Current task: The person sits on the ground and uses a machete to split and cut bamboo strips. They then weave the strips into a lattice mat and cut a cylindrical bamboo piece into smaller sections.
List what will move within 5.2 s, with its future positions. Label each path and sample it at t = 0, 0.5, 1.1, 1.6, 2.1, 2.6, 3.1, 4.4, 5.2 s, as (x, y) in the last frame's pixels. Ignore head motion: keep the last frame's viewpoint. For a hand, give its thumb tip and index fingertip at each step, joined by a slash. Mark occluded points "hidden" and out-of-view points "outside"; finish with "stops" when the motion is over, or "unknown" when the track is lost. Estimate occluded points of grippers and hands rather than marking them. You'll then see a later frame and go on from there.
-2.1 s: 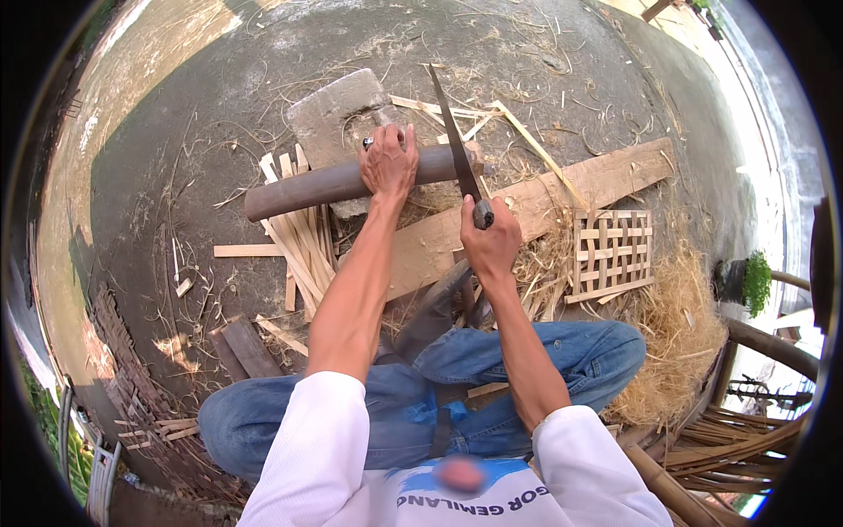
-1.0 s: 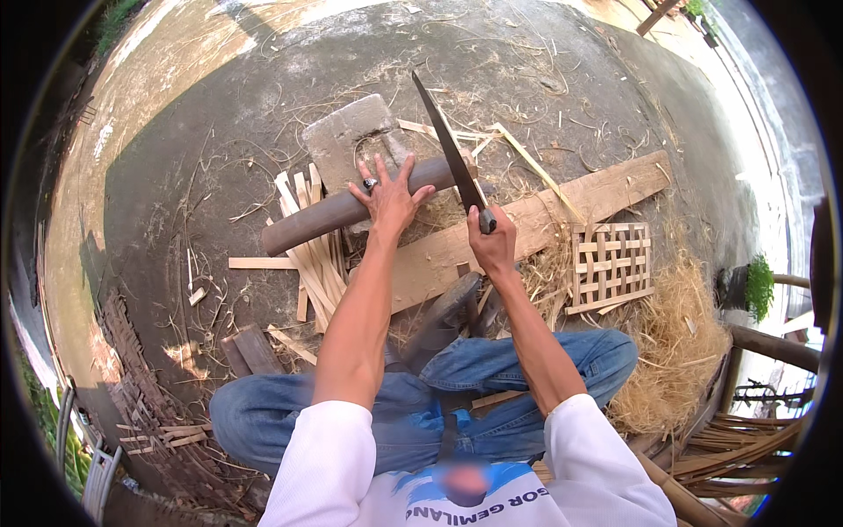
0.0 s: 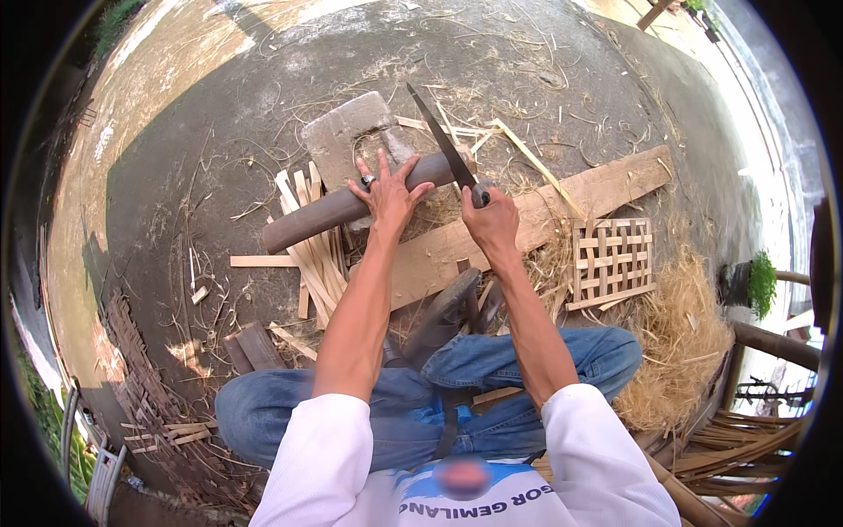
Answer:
dark bamboo tube: (358, 202) (351, 203) (349, 201) (344, 207) (344, 206) (355, 201) (354, 202) (331, 182) (343, 211)
hand saw: (450, 152) (445, 158) (445, 159) (470, 222) (465, 210) (464, 186) (459, 170) (472, 200) (474, 239)
gray concrete block: (358, 150) (358, 150) (358, 150) (358, 150) (358, 150) (358, 150) (358, 150) (358, 150) (361, 186)
left hand: (433, 188)/(411, 159) (431, 186)/(409, 158) (427, 184)/(405, 156) (424, 187)/(403, 158) (425, 187)/(405, 159) (428, 184)/(409, 155) (433, 188)/(416, 158) (389, 173)/(365, 148) (387, 235)/(390, 221)
right hand: (467, 204)/(477, 215) (470, 202)/(481, 215) (460, 190)/(472, 193) (490, 256)/(502, 272) (487, 248)/(498, 264) (486, 232)/(497, 250) (485, 212)/(499, 230) (502, 237)/(515, 255) (502, 279)/(514, 295)

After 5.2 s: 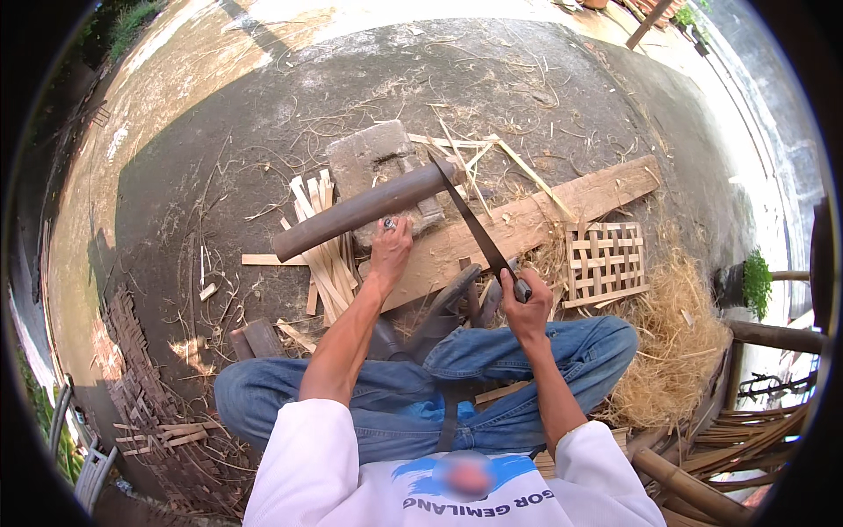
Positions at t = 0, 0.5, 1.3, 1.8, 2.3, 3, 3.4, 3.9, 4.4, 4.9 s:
dark bamboo tube: (360, 211) (370, 219) (368, 225) (373, 220) (364, 220) (372, 224) (371, 222) stops
hand saw: (481, 233) (496, 239) (490, 220) (481, 182) (514, 248) (480, 184) (473, 169) (470, 177) (472, 190) (512, 237)
left hand: (399, 236)/(403, 222) (426, 230)/(418, 216) (438, 206)/(422, 179) (437, 203)/(423, 175) (432, 204)/(416, 178) (439, 209)/(426, 181) unknown
right hand: (506, 270)/(518, 286) (513, 287)/(523, 304) (512, 283)/(522, 298) (487, 231)/(500, 248) (519, 289)/(532, 304) (487, 230)/(500, 244) (479, 201)/(491, 217) (484, 219)/(494, 233) (488, 230)/(498, 245) (565, 255)/(529, 248)

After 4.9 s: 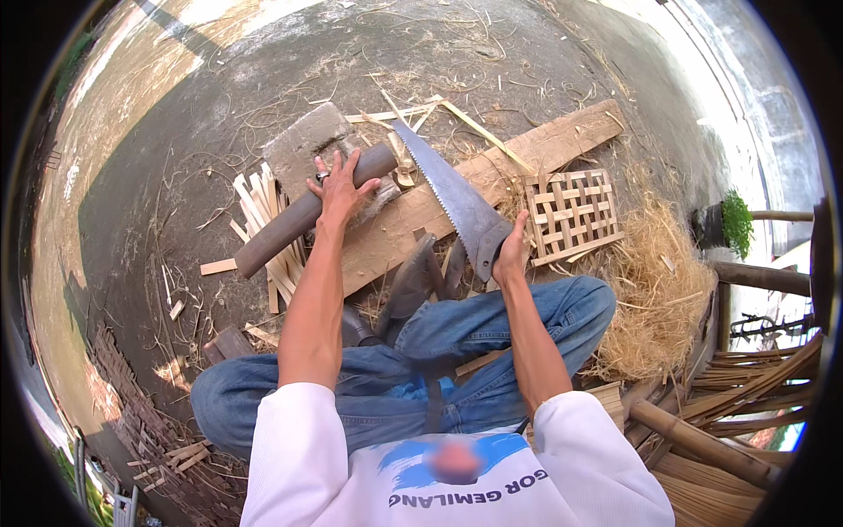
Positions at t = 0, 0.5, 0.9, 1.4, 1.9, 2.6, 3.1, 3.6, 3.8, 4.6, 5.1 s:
dark bamboo tube: (314, 207) (314, 205) (309, 219) (352, 221) (276, 180) (329, 244) (354, 190) (307, 205) (310, 209) (297, 185) (303, 195)
hand saw: (460, 203) (446, 211) (439, 222) stops
small bamboo ring offcut: hidden hidden hidden (422, 182) (494, 194) (566, 218) stops
left hand: (380, 184)/(357, 151) (373, 179)/(356, 148) (371, 185)/(354, 144) (401, 186)/(378, 140) (254, 110)/(239, 82) (401, 244)/(408, 196) (244, 178)/(250, 203) (251, 197)/(278, 185) (259, 194)/(286, 186) (233, 190)/(262, 175) (276, 153)/(323, 150)
right hand: (527, 213)/(488, 209) (527, 225)/(486, 230) (486, 208)/(484, 202) (411, 189)/(416, 168) (495, 191)/(491, 190) (411, 232)/(398, 232) (448, 217)/(430, 219) (405, 248)/(400, 237) (414, 242)/(409, 237) (358, 319)/(360, 314) (390, 254)/(398, 234)

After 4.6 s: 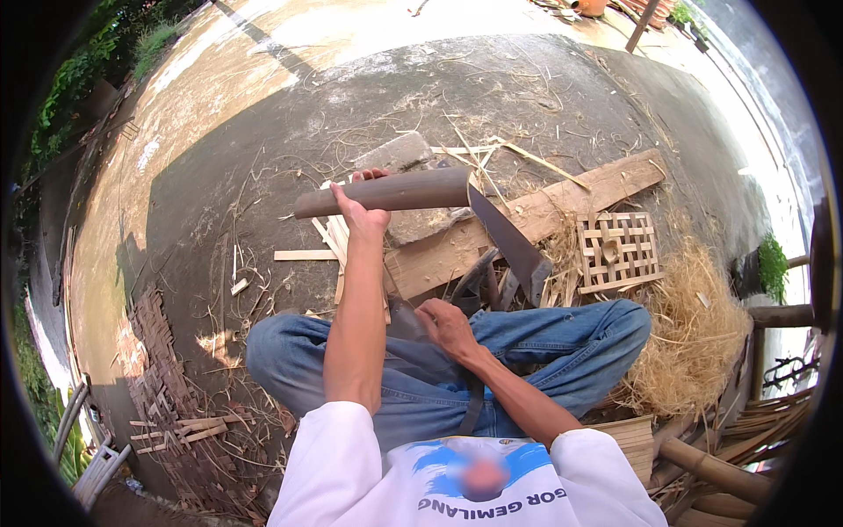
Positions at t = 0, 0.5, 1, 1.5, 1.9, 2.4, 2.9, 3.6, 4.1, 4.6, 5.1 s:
dark bamboo tube: (383, 192) (393, 193) (408, 215) (411, 220) (412, 215) (368, 147) (360, 152) (342, 156) (343, 159) (340, 160) (336, 159)
hand saw: (503, 233) (503, 233) (503, 233) (503, 233) (503, 233) (502, 230) (500, 231) (663, 248) (655, 323) (658, 290) (658, 290)
woven bamboo lattice: (618, 250) (618, 250) (618, 250) (618, 250) (618, 250) (618, 250) (618, 250) (618, 250) (618, 250) (615, 250) (615, 231)
small bamboo ring offcut: (610, 249) (610, 249) (610, 249) (610, 249) (610, 249) (610, 249) (610, 249) (610, 249) (610, 249) (610, 249) (609, 215)
left hand: (328, 185)/(355, 178) (381, 152)/(412, 163) (384, 165)/(425, 184) (397, 167)/(427, 190) (398, 168)/(401, 174) (373, 135)/(359, 125) (363, 139)/(357, 131) (335, 134)/(331, 131) (331, 133)/(328, 130) (326, 134)/(325, 133) (322, 133)/(324, 133)
right hand: (419, 313)/(422, 310) (458, 255)/(466, 243) (430, 266)/(426, 277) (436, 266)/(430, 282) (429, 274)/(431, 280) (521, 276)/(530, 279) (523, 260)/(536, 254) (669, 272)/(671, 277) (660, 328)/(664, 330) (587, 282)/(583, 288) (605, 256)/(602, 265)

